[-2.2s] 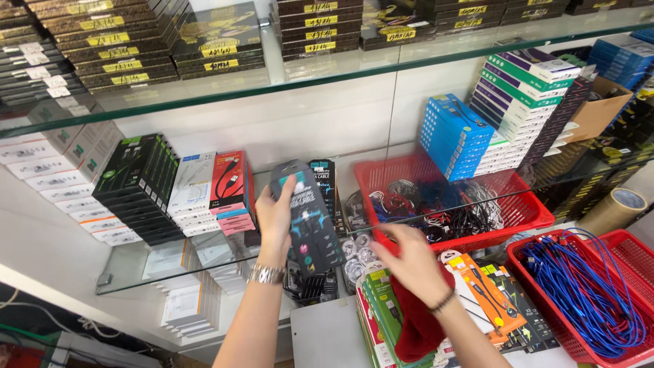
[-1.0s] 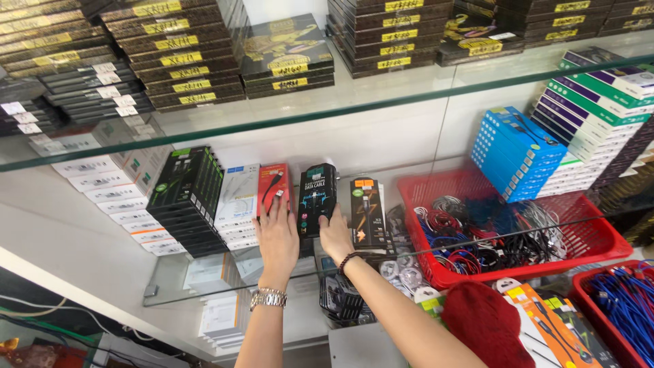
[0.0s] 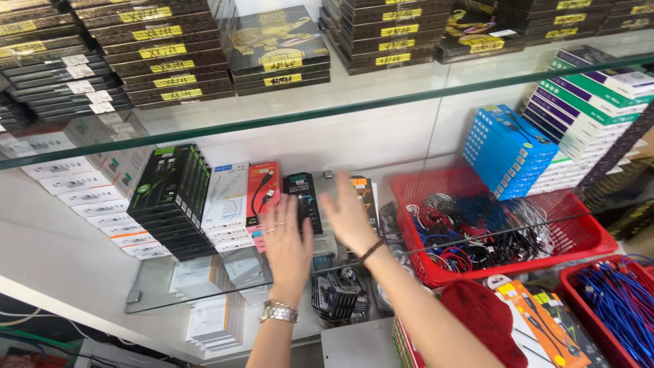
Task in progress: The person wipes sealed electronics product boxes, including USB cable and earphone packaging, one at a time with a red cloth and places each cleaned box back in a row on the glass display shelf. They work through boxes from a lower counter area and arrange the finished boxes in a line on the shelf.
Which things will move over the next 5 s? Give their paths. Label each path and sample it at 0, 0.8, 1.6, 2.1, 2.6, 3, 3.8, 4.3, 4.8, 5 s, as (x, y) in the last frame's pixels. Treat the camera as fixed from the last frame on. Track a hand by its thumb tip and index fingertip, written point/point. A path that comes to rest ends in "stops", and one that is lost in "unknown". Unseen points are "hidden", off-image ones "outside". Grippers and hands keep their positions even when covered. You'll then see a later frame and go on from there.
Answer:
red cloth: (480, 317) (480, 317) (480, 317) (480, 317) (480, 317) (485, 364) (478, 294) (456, 262) (443, 266) (431, 317)
stack of black and orange cable boxes: (364, 202) (367, 197) (302, 187) stops
light green cable box: (429, 327) (429, 327) (429, 327) (429, 327) (429, 327) (429, 327) (395, 324) (449, 349) (452, 319) (382, 294)
left hand: (307, 220)/(291, 197) (356, 228)/(334, 189) (280, 209)/(272, 190) (295, 224)/(283, 201) (301, 224)/(287, 195) (352, 269)/(350, 258) (336, 298)/(331, 287) (376, 289)/(376, 281) (375, 267)/(361, 247) (324, 246)/(324, 236)
right hand: (321, 189)/(341, 163) (361, 231)/(369, 189) (303, 194)/(310, 200) (302, 192)/(304, 190) (315, 186)/(335, 186) (427, 327)/(428, 265) (445, 274)/(447, 253) (388, 243)/(391, 222) (391, 247)/(392, 229) (377, 293)/(378, 263)

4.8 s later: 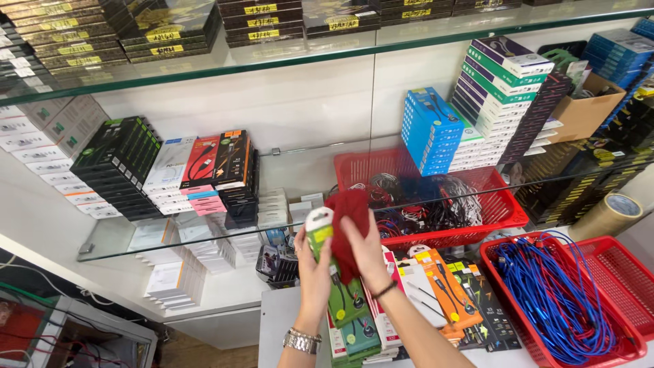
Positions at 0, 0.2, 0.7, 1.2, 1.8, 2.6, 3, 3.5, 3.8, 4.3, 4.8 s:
red cloth: (348, 227) (334, 270) (333, 247) (322, 230) (380, 287) (373, 263) (373, 263) (385, 283) (373, 280) (377, 229) (350, 262)
light green cable box: (332, 264) (294, 249) (293, 228) (305, 198) (311, 224) (274, 179) (270, 173) stops
teal green cable box: (360, 334) (360, 334) (360, 334) (360, 334) (360, 334) (360, 334) (360, 334) (357, 316) (331, 287) (340, 273) (318, 231)
left hand: (328, 241)/(318, 223) (283, 220)/(287, 213) (277, 221)/(296, 209) (311, 229)/(329, 219) (302, 230)/(306, 225) (271, 220)/(256, 191) (282, 221)/(261, 193) (354, 297)/(325, 286) (319, 269)/(319, 262) (341, 252)/(338, 245) (315, 229)/(307, 216)
right hand: (344, 223)/(350, 208) (329, 265)/(335, 239) (332, 240)/(339, 223) (321, 234)/(338, 212) (370, 265)/(376, 248) (295, 207)/(302, 189) (321, 219)/(324, 196) (389, 318)/(383, 260) (369, 280)/(371, 246) (363, 215)/(368, 199) (339, 248)/(350, 226)

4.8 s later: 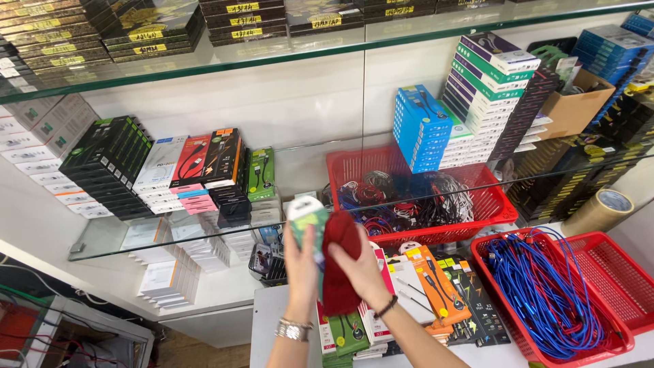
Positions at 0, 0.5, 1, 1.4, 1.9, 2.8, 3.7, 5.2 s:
red cloth: (340, 261) (315, 257) (361, 282) (377, 275) (377, 275) (377, 275) (379, 292) (340, 294)
teal green cable box: (310, 230) (278, 223) (291, 242) (306, 249) (324, 221) (275, 178) (262, 169) (262, 169)
light green cable box: (348, 332) (348, 332) (348, 332) (348, 332) (348, 332) (348, 332) (346, 311) (283, 256)
left hand: (309, 228)/(301, 214) (269, 223)/(277, 214) (255, 225)/(267, 217) (282, 221)/(295, 219) (302, 219)/(286, 196) (293, 233)/(279, 212) (338, 291)/(312, 283) (260, 221)/(268, 212)
right hand: (333, 246)/(344, 224) (312, 275)/(307, 241) (346, 287)/(348, 250) (332, 271)/(329, 239) (347, 244)/(346, 224) (290, 193)/(298, 177) (381, 314)/(372, 259) (327, 276)/(324, 249)

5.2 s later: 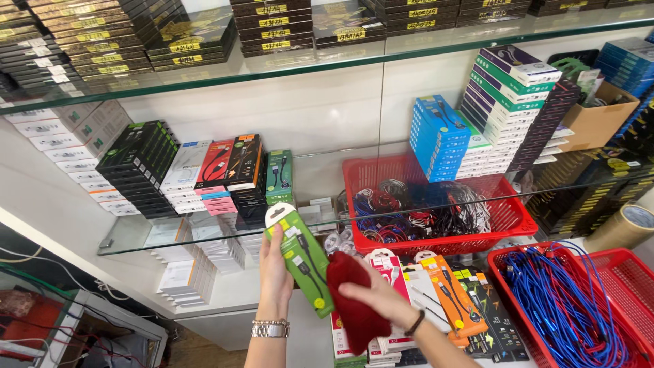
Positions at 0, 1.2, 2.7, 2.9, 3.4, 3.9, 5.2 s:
red cloth: (355, 302) (385, 291) (412, 315) (412, 315) (396, 292) (347, 257) (338, 266)
light green cable box: (302, 260) (304, 258) (277, 168) stops
pink and white cable box: (340, 332) (340, 332) (340, 332) (340, 332) (337, 313) (346, 304) (265, 251)
left hand: (277, 225)/(284, 218) (264, 226)/(279, 220) (308, 246)/(303, 233) (339, 275)/(327, 277) (341, 298)/(324, 297) (328, 262)/(345, 255) (230, 253)/(240, 244)
right hand: (341, 283)/(338, 256) (373, 293)/(380, 265) (330, 226)/(332, 201) (367, 269)/(370, 234) (389, 295)/(391, 268) (345, 246)/(349, 217) (329, 261)/(343, 237)

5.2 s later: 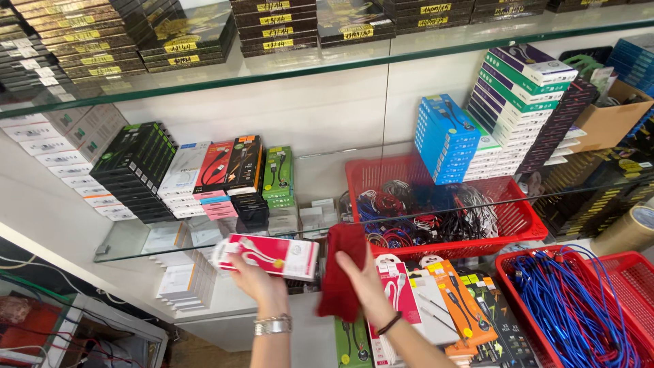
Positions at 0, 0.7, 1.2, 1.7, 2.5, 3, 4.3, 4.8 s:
red cloth: (342, 271) (381, 205) (381, 205) (381, 205) (417, 233) (360, 268) (352, 298) (324, 255)
pink and white cable box: (268, 256) (303, 226) (317, 193) (307, 175) stops
pink and white cable box: (399, 296) (399, 296) (399, 296) (399, 296) (385, 315) (375, 327) (312, 269) (358, 313)
left hand: (230, 255)/(241, 246) (292, 210)/(287, 205) (312, 210)/(300, 186) (315, 212)/(300, 184) (386, 292)/(367, 269) (326, 263)/(347, 253) (279, 241)/(305, 234) (295, 259)/(322, 242)
right hand: (332, 263)/(346, 238) (332, 228)/(332, 204) (323, 235)/(328, 201) (325, 219)/(329, 186) (420, 226)/(426, 210) (350, 275)/(352, 241) (337, 285)/(333, 274) (312, 246)/(320, 214)

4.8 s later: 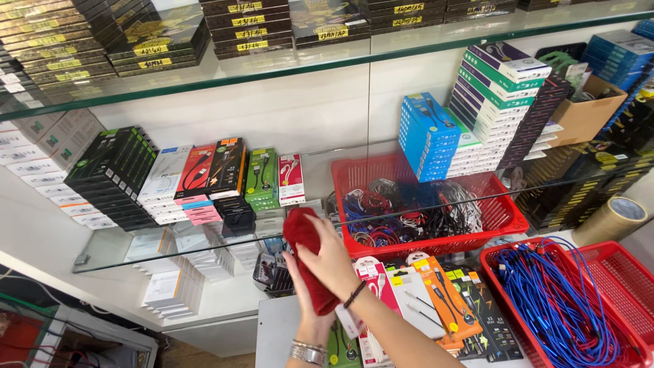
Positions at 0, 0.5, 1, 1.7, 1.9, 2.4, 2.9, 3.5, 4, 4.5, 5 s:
red cloth: (309, 256) (343, 295) (338, 302) (371, 208) (371, 208) (371, 208) (366, 211) (380, 261) (376, 222) (354, 231) (346, 270)
pink and white cable box: (342, 312) (310, 272) (273, 265) (300, 202) (293, 177) stops
pink and white cable box: (376, 291) (376, 291) (376, 291) (376, 291) (376, 291) (376, 291) (376, 291) (359, 312) (359, 303) (340, 293) (301, 270)
left hand: (284, 260)/(310, 242) (297, 238)/(313, 237) (251, 242)/(253, 236) (289, 200)/(270, 188) (295, 213)/(275, 191) (295, 219)/(283, 197) (310, 234)/(306, 226) (345, 278)/(338, 267) (349, 271)/(350, 263) (338, 259)/(331, 237) (285, 240)/(290, 229)
right hand: (300, 246)/(307, 214) (328, 268)/(334, 243) (323, 285)/(328, 256) (319, 226)/(322, 204) (309, 200)/(321, 180) (304, 209)/(318, 183) (353, 223)/(364, 186) (383, 261)/(390, 238) (368, 225)/(377, 210) (354, 232)/(352, 222) (345, 273)/(347, 250)

